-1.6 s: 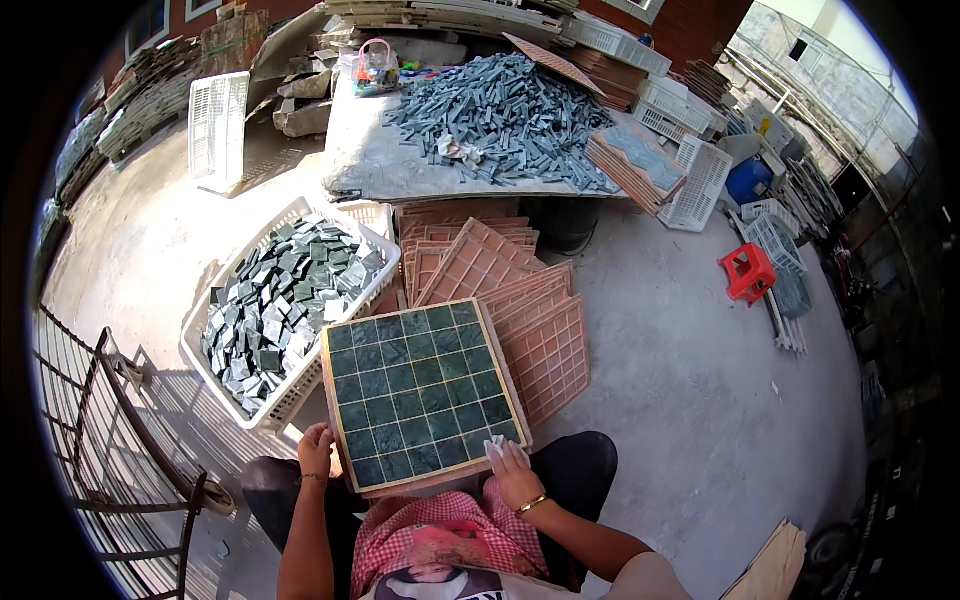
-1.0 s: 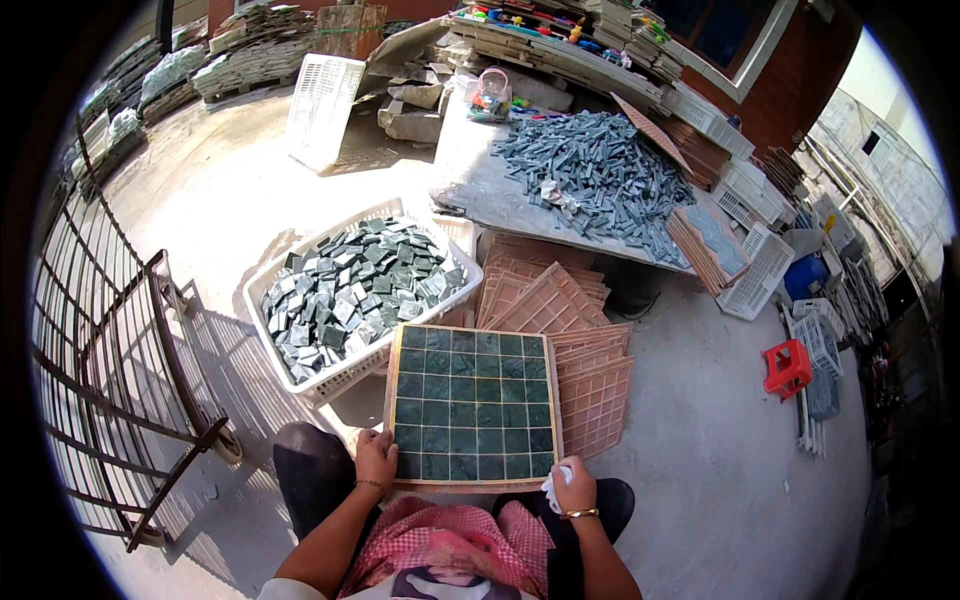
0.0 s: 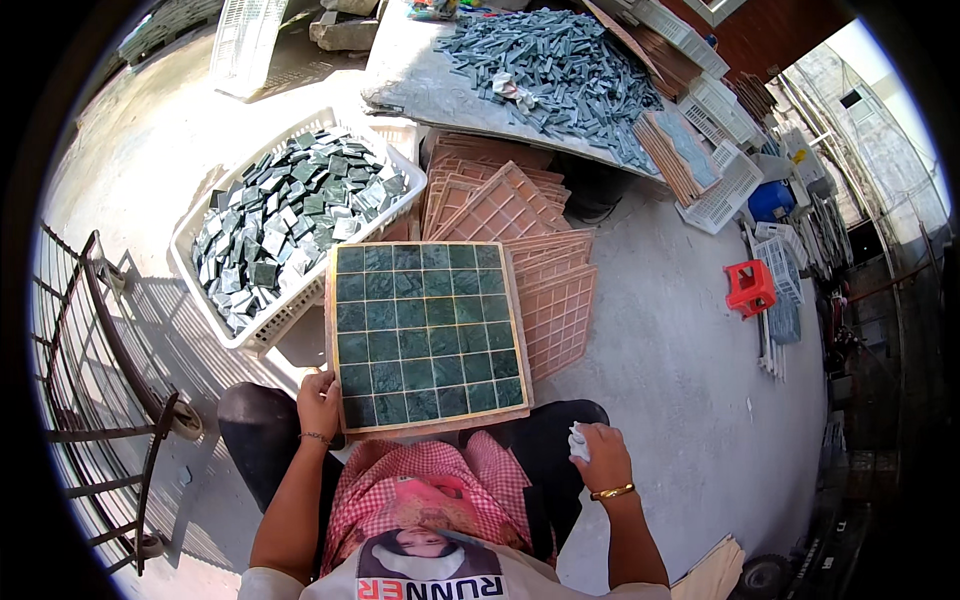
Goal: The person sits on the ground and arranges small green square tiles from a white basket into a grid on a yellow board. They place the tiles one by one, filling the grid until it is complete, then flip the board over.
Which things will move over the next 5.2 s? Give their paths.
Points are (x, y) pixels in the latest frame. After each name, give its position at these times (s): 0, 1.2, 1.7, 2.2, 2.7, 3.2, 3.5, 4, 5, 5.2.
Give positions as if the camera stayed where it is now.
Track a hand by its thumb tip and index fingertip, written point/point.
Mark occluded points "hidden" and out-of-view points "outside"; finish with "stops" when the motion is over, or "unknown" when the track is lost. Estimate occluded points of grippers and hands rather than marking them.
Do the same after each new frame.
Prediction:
orange grid tray with black writing on its back: (555, 322) (555, 322) (555, 322) (555, 322) (555, 322) (558, 315) (566, 325) (625, 348) (420, 351) (422, 329)
crumpled white cloth: (579, 442) hidden (559, 467) stops
left hand: (337, 382)/(333, 373) (351, 365)/(344, 370) (350, 339)/(354, 353) (356, 352)/(335, 369) (340, 357)/(327, 374) (332, 354)/(313, 378) (332, 355)/(313, 379) (343, 347)/(330, 364) (341, 401)/(331, 410) (350, 375)/(338, 383)
right hand: (570, 463)/(577, 434) (530, 370)/(529, 371) (538, 350)/(532, 355) (506, 359)/(522, 368) (536, 306)/(534, 313) (534, 299)/(544, 313) (548, 312)/(573, 317) (650, 347)/(650, 339) (521, 343)/(521, 352) (514, 319)/(523, 329)

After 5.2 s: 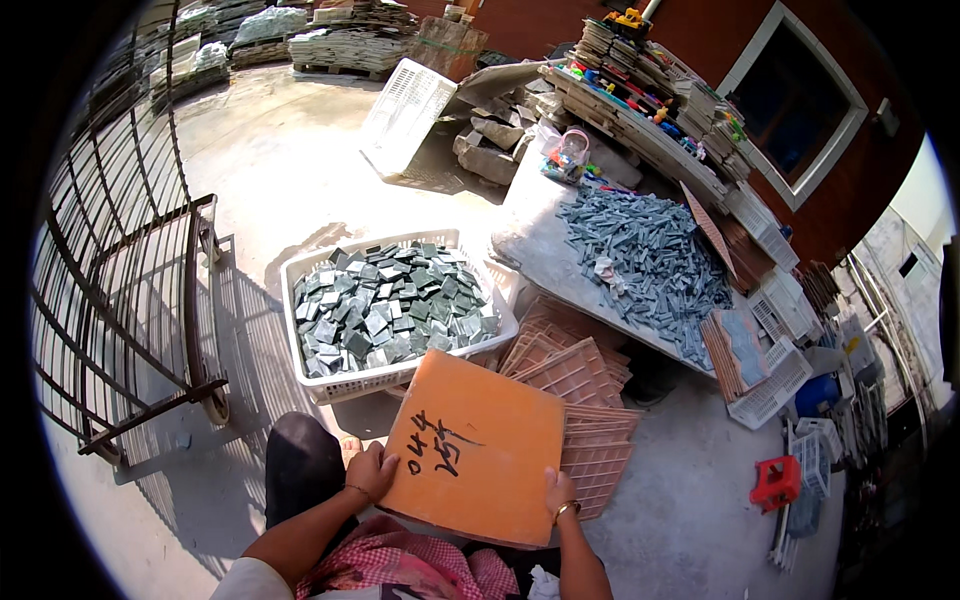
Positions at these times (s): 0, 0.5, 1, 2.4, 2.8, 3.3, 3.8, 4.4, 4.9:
orange grid tray with black writing on its back: (475, 447) (474, 448) (474, 451) (526, 381) hidden hidden hidden hidden (470, 452)
left hand: (396, 457)/(381, 459) (382, 462)/(373, 461) (379, 466)/(370, 463) (406, 401)/(412, 384) (405, 396)/(428, 384) (417, 400)/(438, 390) (392, 371)/(420, 358) (395, 483)/(393, 452) (392, 429)/(390, 418)
right hand: (547, 467)/(551, 478) (542, 486)/(551, 494) (521, 508)/(539, 503) (581, 448)/(585, 437) (566, 443)/(563, 425) (551, 447)/(547, 430) (591, 429)/(584, 411) (528, 511)/(545, 498) (573, 488)/(564, 488)

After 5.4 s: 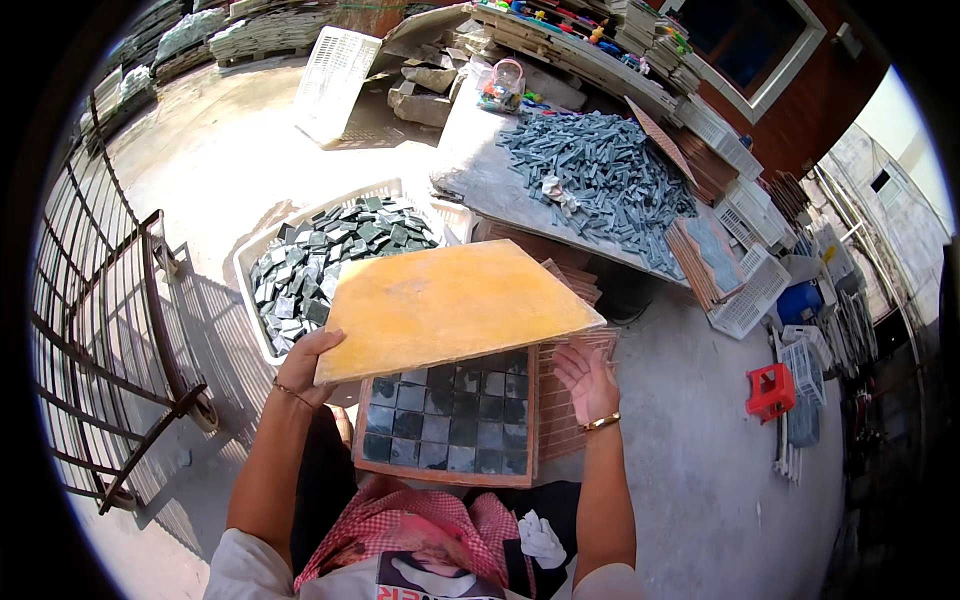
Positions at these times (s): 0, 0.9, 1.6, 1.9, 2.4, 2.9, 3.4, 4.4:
yellow grid board: (447, 307) (284, 375) (276, 379) (272, 383) stops
left hand: (337, 333)/(357, 329) (250, 448)/(242, 424) (246, 447)/(240, 425) (244, 450)/(236, 429) (240, 447)/(234, 425) (242, 448)/(236, 427) (236, 442)/(231, 423) (235, 441)/(233, 423)
right hand: (596, 351)/(571, 343) (382, 483)/(381, 425) (371, 413)/(380, 355) (380, 396)/(393, 344) (373, 392)/(391, 348) (412, 422)/(433, 372) (433, 404)/(456, 356) (441, 462)/(465, 415)

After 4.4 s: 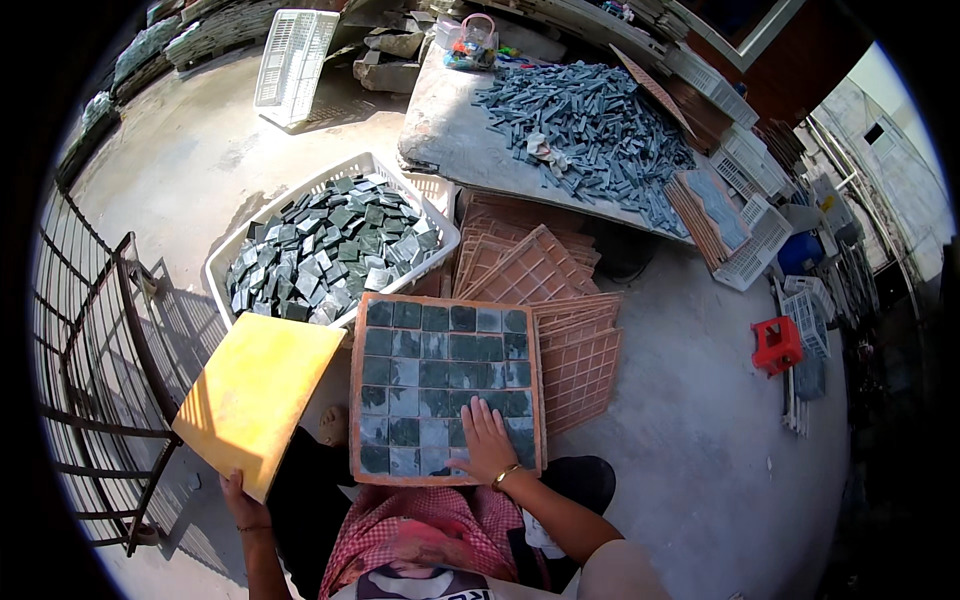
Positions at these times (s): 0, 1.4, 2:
right hand: (448, 459)/(468, 407) (457, 350)/(477, 303) (489, 350)/(505, 309)

